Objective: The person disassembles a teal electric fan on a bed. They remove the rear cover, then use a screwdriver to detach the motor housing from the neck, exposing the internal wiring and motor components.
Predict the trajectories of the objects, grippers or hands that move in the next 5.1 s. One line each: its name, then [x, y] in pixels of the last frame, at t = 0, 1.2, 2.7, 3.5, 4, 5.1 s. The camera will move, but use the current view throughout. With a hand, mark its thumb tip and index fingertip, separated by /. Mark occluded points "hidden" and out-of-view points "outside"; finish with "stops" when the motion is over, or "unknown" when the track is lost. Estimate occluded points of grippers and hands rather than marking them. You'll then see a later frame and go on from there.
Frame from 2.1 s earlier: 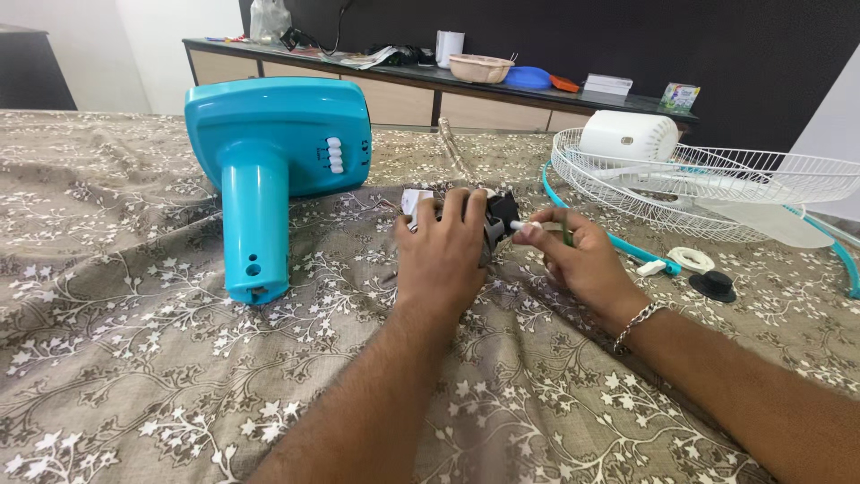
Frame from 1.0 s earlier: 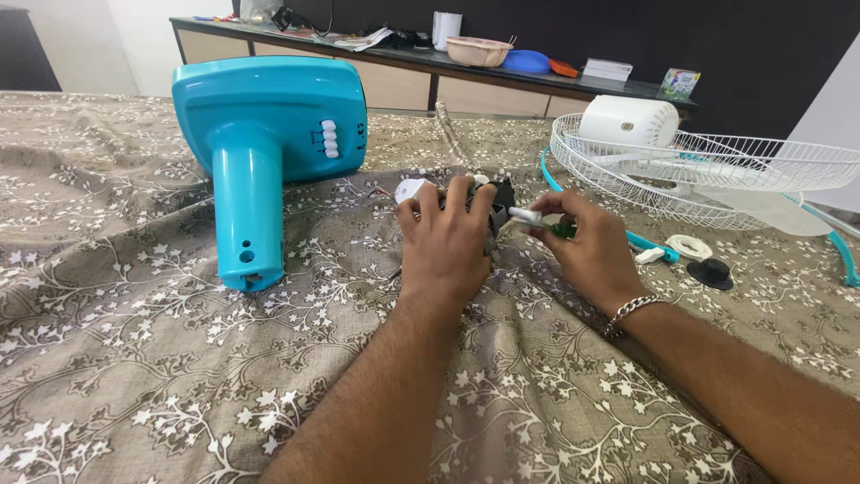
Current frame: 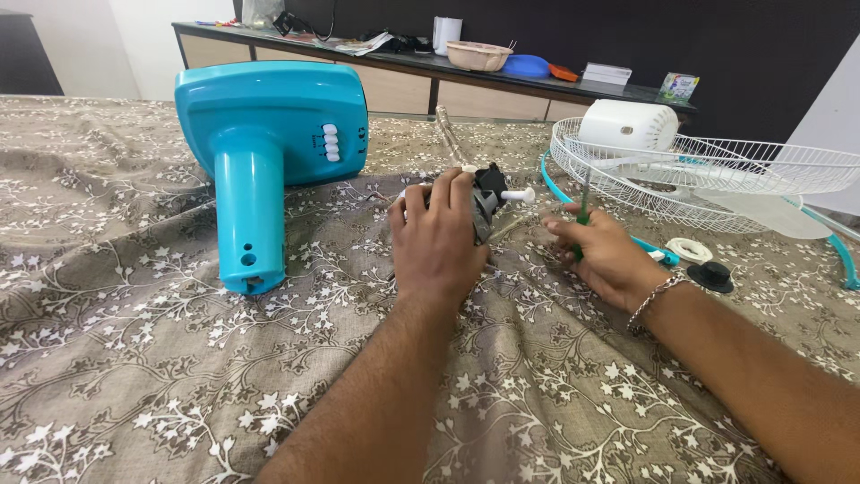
fan motor assembly with white knob: [461, 203] [461, 204] [458, 206] [453, 207] [452, 205] [441, 205]
green-handled screwdriver: [583, 215] [534, 242] [528, 238] [526, 241] [532, 232] [533, 228]
left hand: [475, 248]/[463, 174] [464, 238]/[475, 187] [468, 232]/[478, 194] [464, 237]/[476, 198] [461, 234]/[472, 192] [452, 237]/[462, 192]
right hand: [554, 218]/[560, 211] [538, 228]/[529, 251] [521, 238]/[526, 239] [527, 232]/[545, 221] [523, 239]/[548, 216] [530, 234]/[547, 246]

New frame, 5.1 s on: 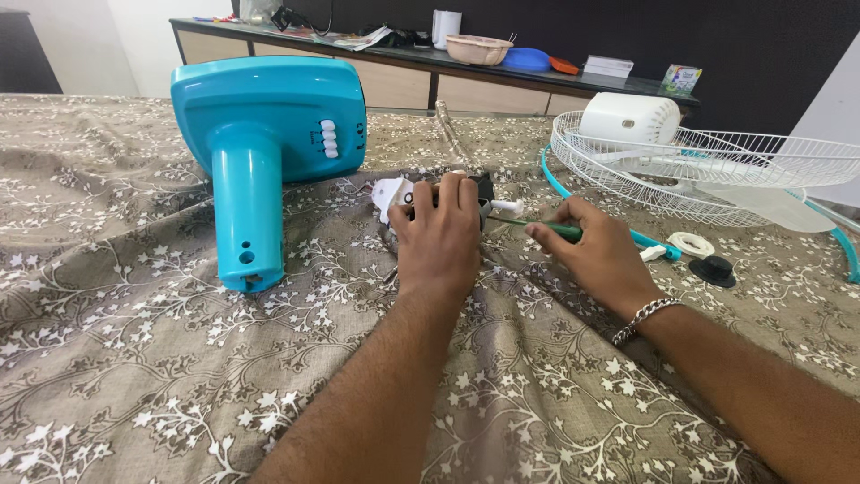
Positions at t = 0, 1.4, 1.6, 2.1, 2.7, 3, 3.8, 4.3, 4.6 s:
right hand: [532, 231]/[549, 244] [536, 223]/[542, 259] [527, 241]/[542, 246] [530, 239]/[537, 253] [527, 244]/[545, 238] [536, 237]/[546, 251] [531, 238]/[544, 226] [529, 242]/[547, 242] [535, 242]/[540, 235]

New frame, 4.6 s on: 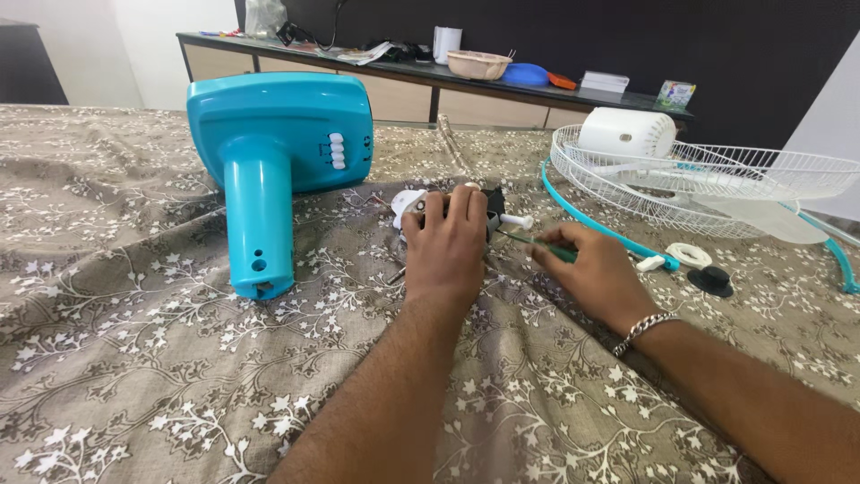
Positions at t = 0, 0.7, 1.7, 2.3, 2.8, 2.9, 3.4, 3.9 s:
right hand: [535, 252]/[539, 246] [531, 244]/[544, 244] [528, 250]/[547, 246] [541, 232]/[554, 248] [541, 236]/[542, 252] [539, 240]/[545, 265] [535, 249]/[545, 257] [533, 249]/[542, 244]

